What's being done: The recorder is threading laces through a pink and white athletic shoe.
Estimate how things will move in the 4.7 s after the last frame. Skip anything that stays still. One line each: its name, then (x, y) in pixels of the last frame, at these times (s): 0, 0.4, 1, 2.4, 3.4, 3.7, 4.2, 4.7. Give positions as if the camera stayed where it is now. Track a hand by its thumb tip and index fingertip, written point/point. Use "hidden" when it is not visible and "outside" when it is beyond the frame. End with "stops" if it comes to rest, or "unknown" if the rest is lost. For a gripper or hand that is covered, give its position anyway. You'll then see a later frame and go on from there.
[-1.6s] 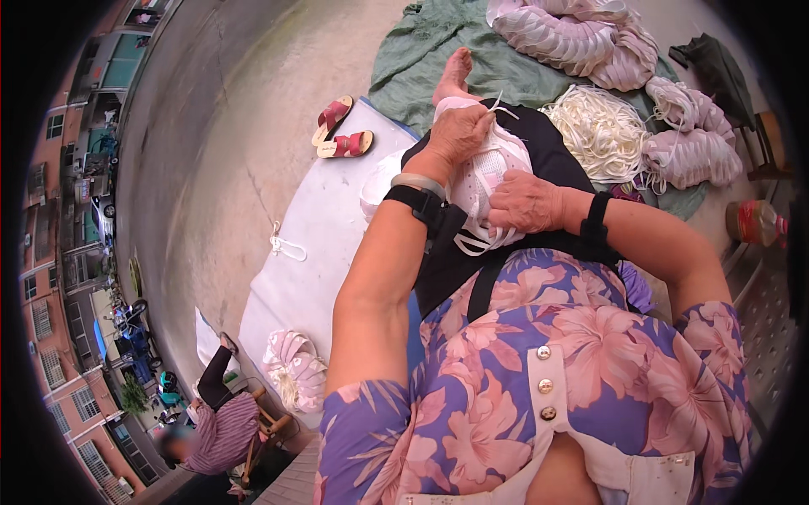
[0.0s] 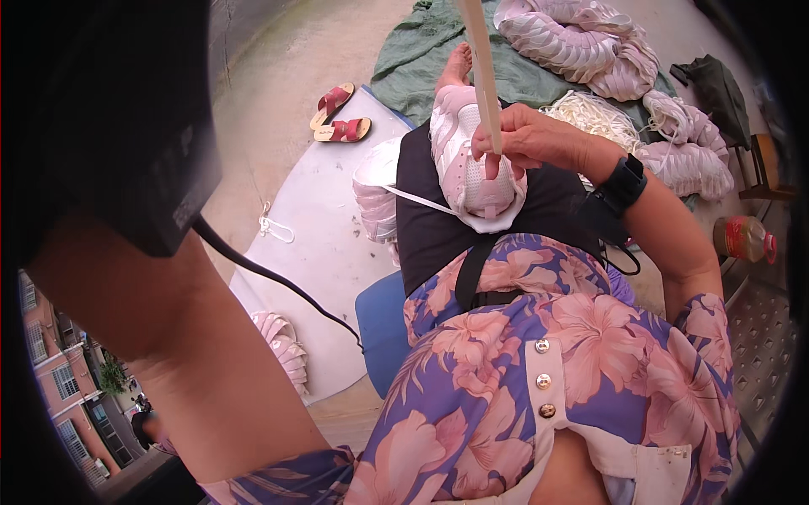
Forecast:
pink and white shoe upper: (475, 162) (485, 154) (485, 154) (479, 140) (473, 128) (490, 148) stops
white shoelace: (485, 88) (502, 120) (486, 152) (484, 134) (459, 87) (482, 110) stops
right hand: (483, 149)/(478, 159) (644, 103)/(632, 104) (546, 190)/(551, 150) (524, 185)/(530, 140) (466, 67)/(483, 66) (500, 112)/(507, 121) (509, 136)/(514, 133) (505, 146)/(537, 150)

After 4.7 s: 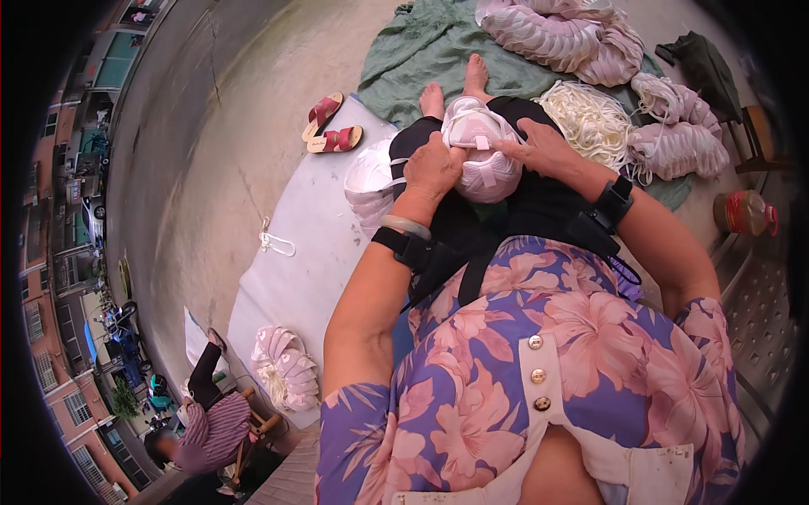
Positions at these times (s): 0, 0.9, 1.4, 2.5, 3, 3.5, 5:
white shoelace: (473, 115) (481, 129) (480, 133) (482, 137) (477, 151) (483, 153) (482, 145)
left hand: (459, 143)/(440, 147) (469, 183)/(450, 163) (460, 192)/(448, 166) (392, 191)/(392, 184) (270, 250)/(269, 249) (269, 253)/(275, 271) (443, 161)/(442, 167)
right hand: (493, 144)/(524, 145) (521, 182)/(526, 161) (520, 187)/(526, 162) (630, 142)/(628, 136) (717, 187)/(715, 178) (685, 188)/(685, 205) (509, 140)/(512, 141)

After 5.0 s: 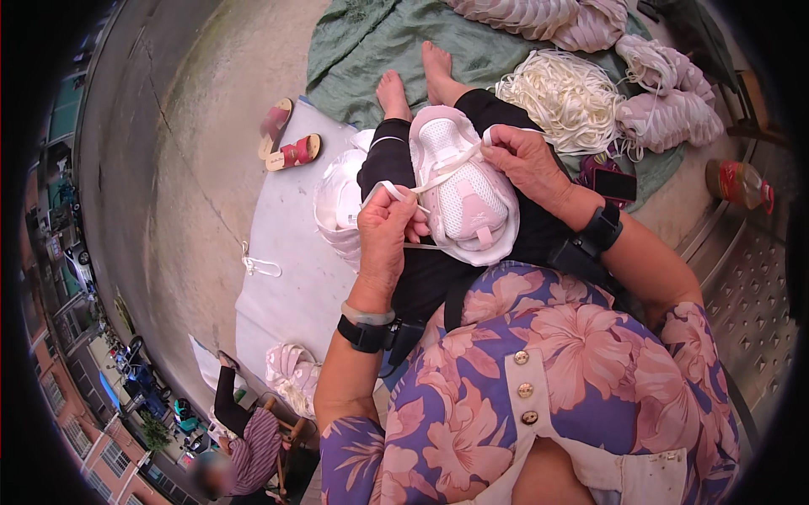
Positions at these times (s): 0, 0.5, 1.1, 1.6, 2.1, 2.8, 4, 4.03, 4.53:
white shoelace: (453, 164) (451, 163) (453, 163) (455, 162) (469, 161) (463, 163) (424, 160) (424, 160) (454, 154)
left hand: (412, 193)/(412, 197) (422, 186)/(421, 182) (422, 170)/(422, 169) (432, 168)/(428, 164) (444, 169)/(443, 159) (447, 181)/(436, 160) (443, 196)/(430, 158) (442, 195)/(429, 159) (434, 190)/(434, 172)
right hand: (484, 153)/(487, 151) (480, 160)/(489, 146) (489, 168)/(497, 156) (493, 164)/(499, 161) (509, 162)/(506, 160) (504, 174)/(501, 167) (440, 162)/(440, 158) (443, 172)/(444, 169) (445, 183)/(452, 179)

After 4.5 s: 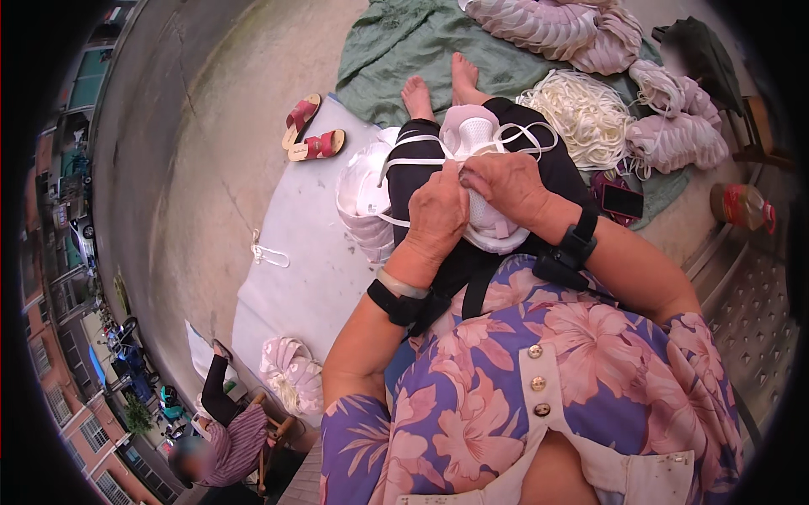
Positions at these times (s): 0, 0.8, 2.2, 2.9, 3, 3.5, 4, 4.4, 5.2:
white shoelace: (478, 151) (483, 145) (504, 169) (518, 172) (518, 172) (515, 171) (528, 172) (497, 167) (457, 159)
left hand: (457, 184)/(458, 167) (452, 169)/(455, 165) (437, 137)/(424, 120) (424, 133)/(426, 131) (427, 133)/(428, 134) (432, 152)/(435, 175) (445, 146)/(452, 155) (431, 140)/(430, 148) (426, 136)/(426, 147)
right hand: (467, 179)/(474, 176) (461, 164)/(469, 163) (692, 428)/(684, 414) (713, 412)/(718, 397) (716, 410)/(719, 396) (738, 413)/(739, 396) (762, 382)/(747, 355) (671, 166)/(670, 173) (479, 171)/(475, 162)

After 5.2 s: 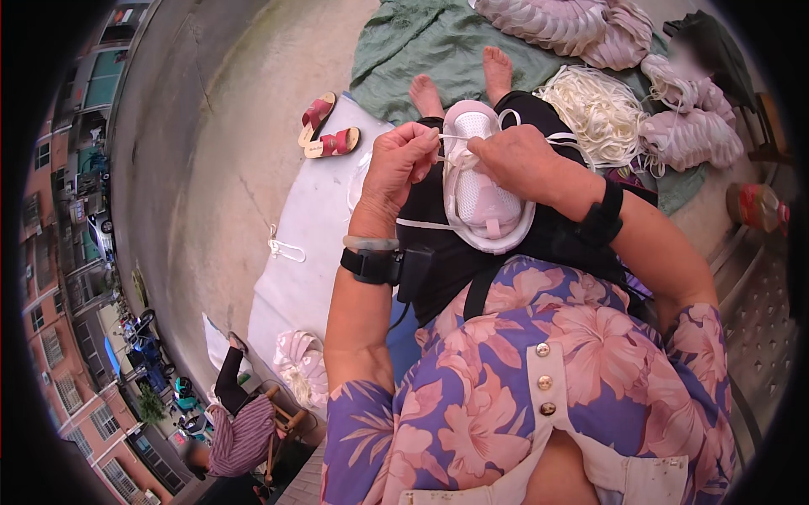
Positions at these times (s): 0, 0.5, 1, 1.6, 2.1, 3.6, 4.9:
white shoelace: (465, 154) (498, 158) (501, 158) (502, 158) (515, 178) (520, 192) (502, 196)
left hand: (434, 132)/(433, 143) (455, 143)/(459, 146) (458, 142)/(460, 142) (473, 167)/(470, 159) (466, 170)/(467, 161) (507, 229)/(519, 219) (498, 234)/(503, 230)
right hand: (487, 166)/(484, 157) (567, 231)/(572, 224) (544, 191)/(554, 182) (528, 202)/(541, 197) (576, 339)/(595, 318) (503, 155)/(502, 148) (491, 152)/(510, 146)

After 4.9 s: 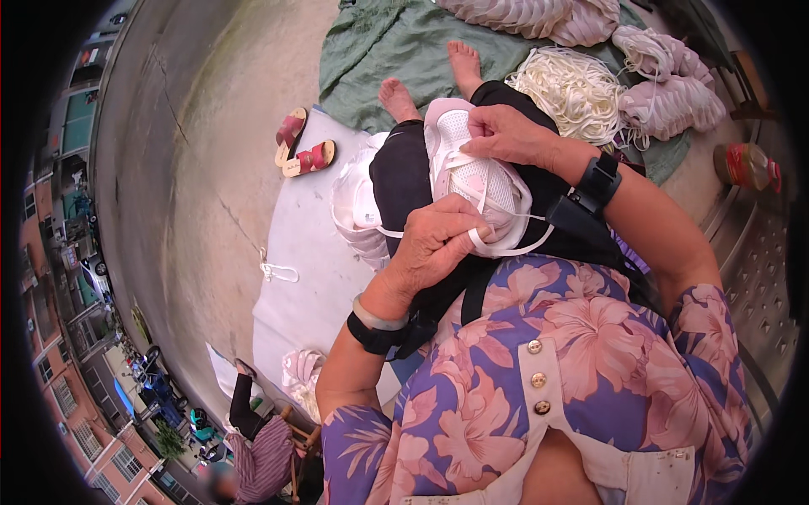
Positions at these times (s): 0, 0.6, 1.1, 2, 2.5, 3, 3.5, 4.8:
pink and white shoe upper: (475, 177) (472, 177) (472, 176) (469, 193) (463, 176) (476, 176) stops
white shoelace: (483, 196) (483, 222) (455, 181) (467, 178) (511, 229) (466, 194) (465, 194) (471, 167)
left hand: (482, 237)/(488, 231) (466, 224)/(474, 219) (391, 178)/(411, 173) (434, 174)/(446, 160) (512, 296)/(522, 290) (419, 265)/(430, 263) (388, 277)/(380, 276) (455, 196)/(442, 185)
right hand: (466, 151)/(485, 142) (482, 140)/(487, 141) (504, 166)/(510, 172) (499, 181)/(503, 173) (484, 187)/(485, 175) (479, 125)/(482, 125) (536, 140)/(522, 137) (498, 174)/(510, 155)

